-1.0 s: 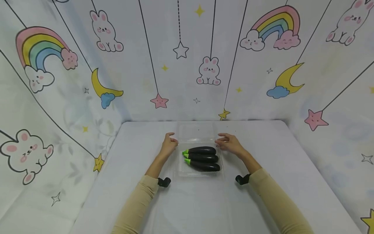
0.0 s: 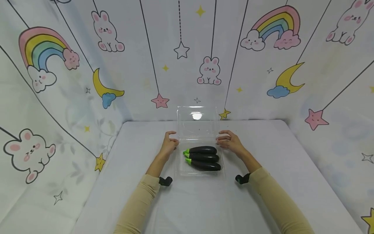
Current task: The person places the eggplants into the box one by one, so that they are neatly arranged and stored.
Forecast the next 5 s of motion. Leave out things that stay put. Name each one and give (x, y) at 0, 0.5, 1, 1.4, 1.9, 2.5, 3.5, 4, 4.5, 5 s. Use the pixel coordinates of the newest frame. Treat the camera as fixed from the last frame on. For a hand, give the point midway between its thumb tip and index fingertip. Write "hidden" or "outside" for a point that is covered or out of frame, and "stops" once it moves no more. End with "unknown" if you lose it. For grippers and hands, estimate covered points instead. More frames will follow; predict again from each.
clear plastic clamshell box lid: (198, 124) (198, 123) (199, 136) (200, 146) (201, 155) stops
left hand: (178, 137) (178, 138) (178, 142) (177, 144) (177, 144) (176, 145) (178, 167) (179, 174) stops
right hand: (221, 138) (220, 139) (220, 142) (222, 143) (224, 143) (224, 146) (229, 163) (229, 170) stops

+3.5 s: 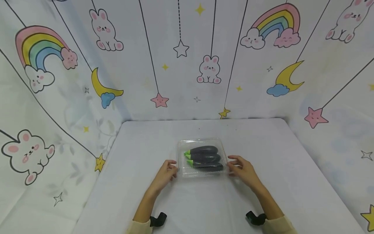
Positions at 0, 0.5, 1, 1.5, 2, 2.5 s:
right hand: (230, 162) (229, 169) stops

